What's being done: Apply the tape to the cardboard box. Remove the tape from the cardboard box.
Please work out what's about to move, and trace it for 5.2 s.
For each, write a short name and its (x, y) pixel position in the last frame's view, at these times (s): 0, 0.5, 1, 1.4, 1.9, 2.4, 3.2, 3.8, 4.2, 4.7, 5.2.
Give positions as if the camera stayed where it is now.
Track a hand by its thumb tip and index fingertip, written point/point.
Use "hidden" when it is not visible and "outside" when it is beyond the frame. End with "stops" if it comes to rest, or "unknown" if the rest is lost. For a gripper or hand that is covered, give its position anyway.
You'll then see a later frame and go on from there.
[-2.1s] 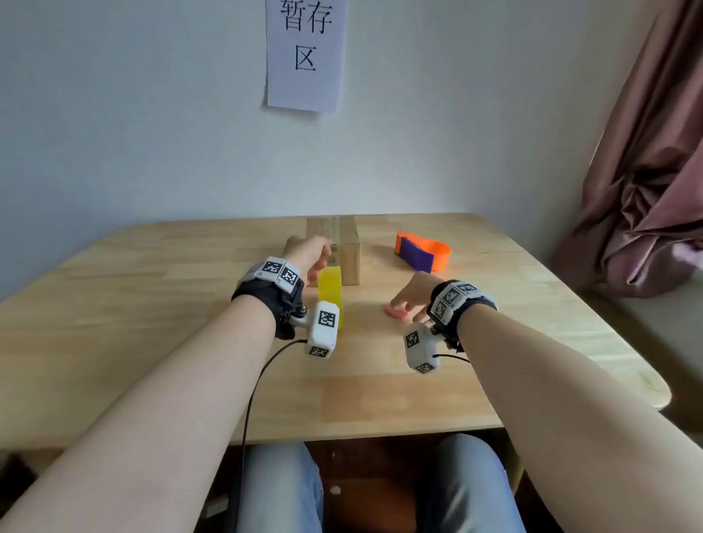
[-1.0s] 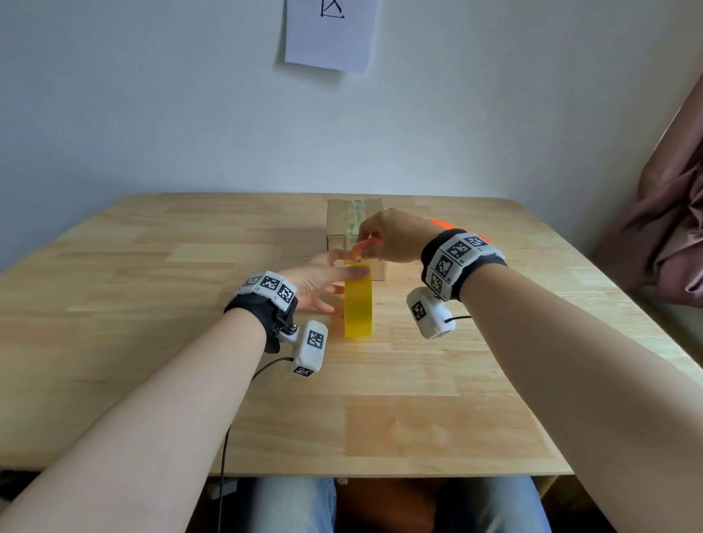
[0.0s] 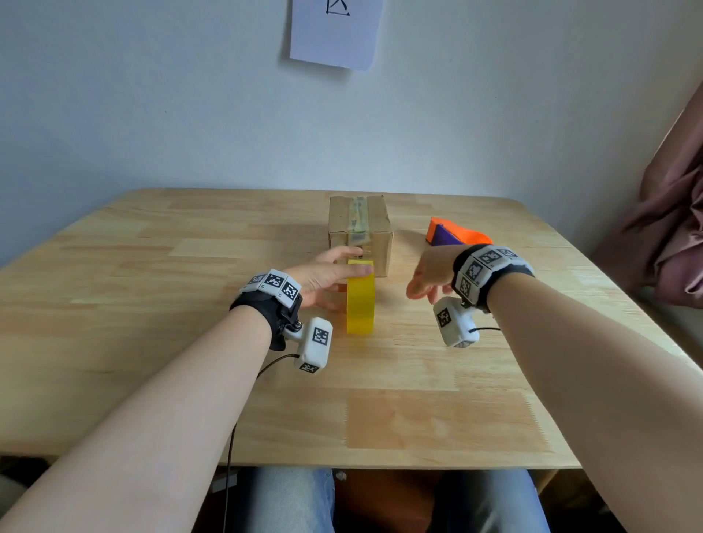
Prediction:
yellow tape roll: (360, 297) (359, 299) (362, 303) (450, 276) (472, 300) (481, 289) stops
small round pink cutter: (416, 290) (436, 321) stops
left hand: (380, 269)/(368, 256) (379, 258)/(368, 259) (350, 245)/(357, 251) (363, 260)/(362, 268) (360, 263)/(358, 271) (353, 261)/(350, 265) (353, 261)/(352, 269) (355, 265)/(353, 270) (347, 274)/(345, 277) (349, 271)/(346, 275) (405, 272)/(403, 275)
right hand: (413, 291)/(423, 294) (365, 248)/(375, 288) (361, 278)/(372, 296) (427, 253)/(447, 257) (440, 273)/(470, 272) (352, 235)/(357, 230) (344, 241)/(362, 237) (345, 246)/(363, 235) (351, 264)/(362, 231) (351, 264)/(362, 232) (427, 268)/(423, 261)

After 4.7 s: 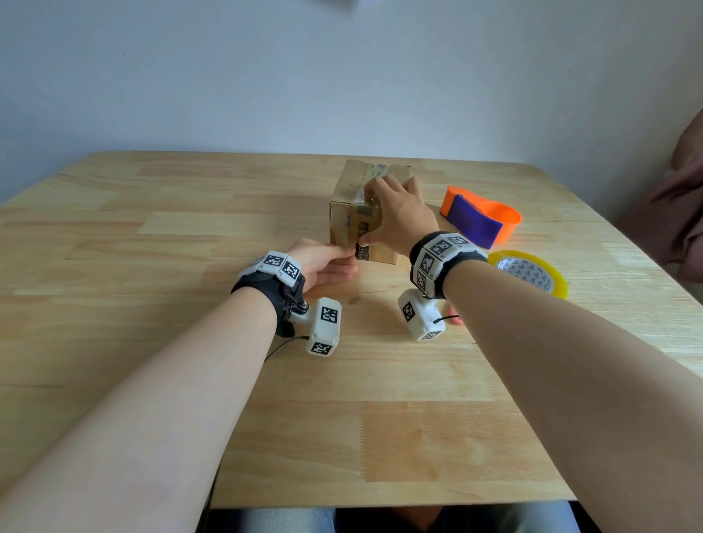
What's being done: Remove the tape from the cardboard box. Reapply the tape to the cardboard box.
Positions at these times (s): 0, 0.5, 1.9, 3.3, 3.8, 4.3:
yellow tape roll: (526, 276) (526, 276) (408, 263) (408, 272) (415, 274) (420, 275)
left hand: (356, 251)/(352, 257) (425, 254)/(422, 257) (422, 260)/(412, 250) (425, 288)/(409, 262) (442, 269)/(421, 256) (448, 260)/(423, 259)
right hand: (358, 244)/(371, 204) (450, 248)/(444, 239) (402, 236)/(399, 231) (387, 258)/(397, 220) (399, 238)/(420, 231) (406, 240)/(431, 251)

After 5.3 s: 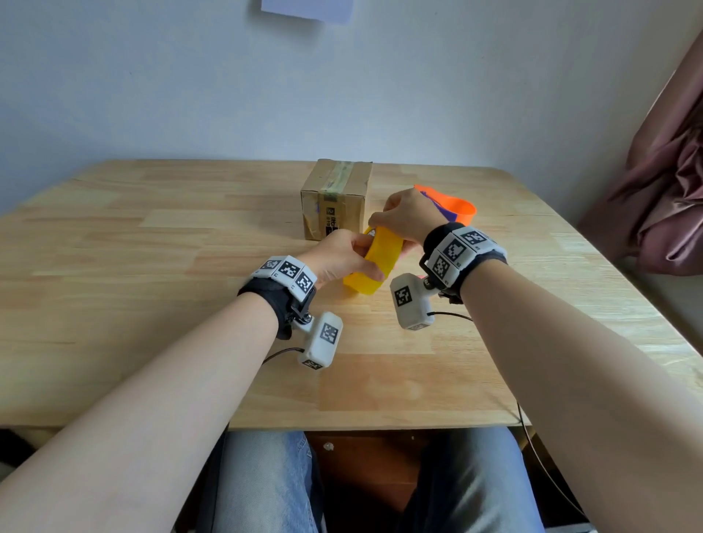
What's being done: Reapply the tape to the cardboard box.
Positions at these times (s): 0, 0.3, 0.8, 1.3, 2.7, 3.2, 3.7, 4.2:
yellow tape roll: (373, 260) (372, 261) (372, 255) (372, 256) (365, 251) stops
left hand: (388, 276)/(387, 258) (398, 240)/(384, 245) (395, 243)/(385, 241) (391, 243)/(381, 240) (377, 238)/(372, 242) stops
right hand: (369, 222)/(380, 223) (368, 223)/(376, 219) (367, 222)/(379, 222) (366, 219)/(378, 215) (369, 211)/(369, 212) (373, 203)/(370, 208) (371, 215)/(369, 210) (377, 210)/(376, 216)

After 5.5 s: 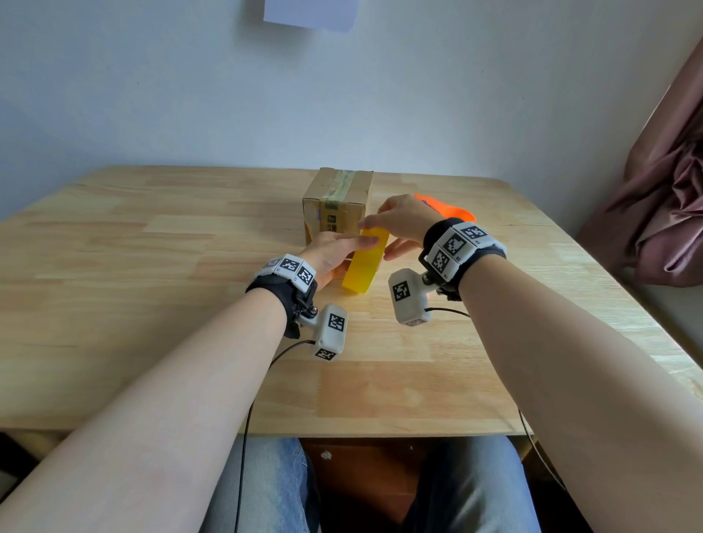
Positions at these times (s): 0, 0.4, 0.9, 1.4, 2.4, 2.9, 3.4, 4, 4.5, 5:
right hand: (357, 225)/(374, 222) (363, 222)/(379, 225) (366, 224)/(379, 230) (369, 229)/(385, 235) (372, 228)/(383, 236) (367, 229)/(385, 236) (384, 221)/(385, 229) (393, 219)/(395, 228) (383, 221)/(393, 228) (383, 212)/(400, 221)

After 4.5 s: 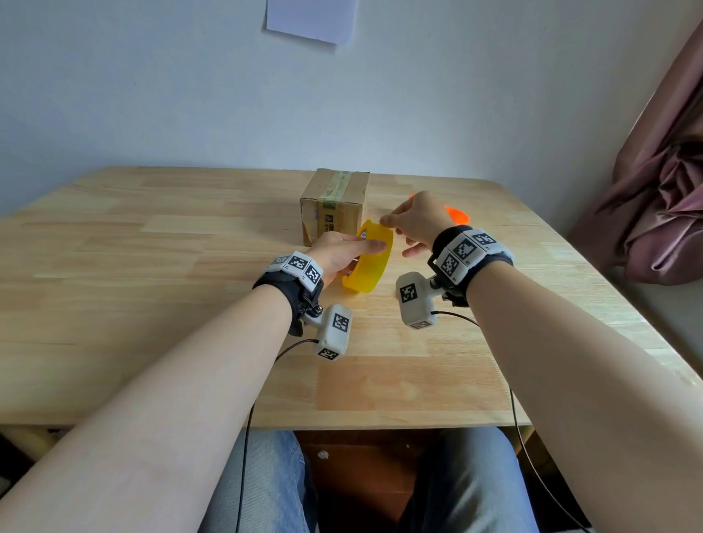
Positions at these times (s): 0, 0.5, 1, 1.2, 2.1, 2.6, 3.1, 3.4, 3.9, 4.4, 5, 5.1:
left hand: (391, 246)/(377, 248) (389, 240)/(374, 245) (386, 236)/(367, 241) (386, 236)/(371, 247) (377, 224)/(366, 246) (370, 217)/(372, 219) (376, 220)/(370, 214) (380, 219)/(373, 212) (378, 220)/(377, 215) (372, 216)/(375, 219) stops
right hand: (380, 220)/(389, 227) (380, 211)/(397, 220) (385, 218)/(389, 222) (381, 221)/(382, 220) (370, 194)/(369, 195) (380, 196)/(378, 199) (378, 197)/(376, 199) (382, 197)/(380, 199) (379, 201)/(391, 173) (386, 203)/(392, 203) (382, 214)/(380, 214) (380, 214)/(378, 215)

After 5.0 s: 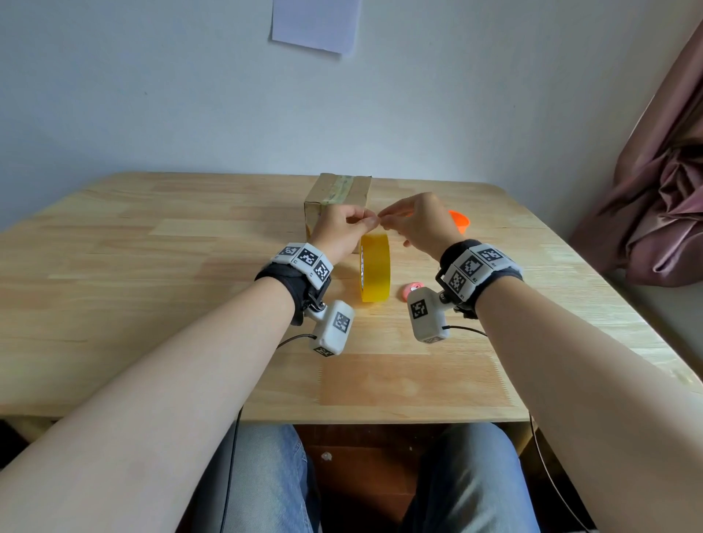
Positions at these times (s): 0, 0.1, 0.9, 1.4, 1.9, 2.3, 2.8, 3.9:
yellow tape roll: (375, 267) (375, 266) (375, 269) (376, 269) (377, 272) (376, 273) (394, 249) (442, 278)
left hand: (375, 217)/(376, 220) (374, 217)/(375, 219) (369, 227)/(371, 233) (370, 227)/(371, 227) (375, 244)/(359, 232) (370, 248)/(362, 237) (376, 216)/(371, 213) (334, 225)/(338, 225)
right hand: (382, 217)/(381, 217) (381, 216)/(379, 217) (373, 225)/(377, 231) (374, 228)/(376, 231) (373, 229)/(379, 232) (365, 237)/(376, 248) (370, 217)/(380, 221) (405, 278)/(418, 278)

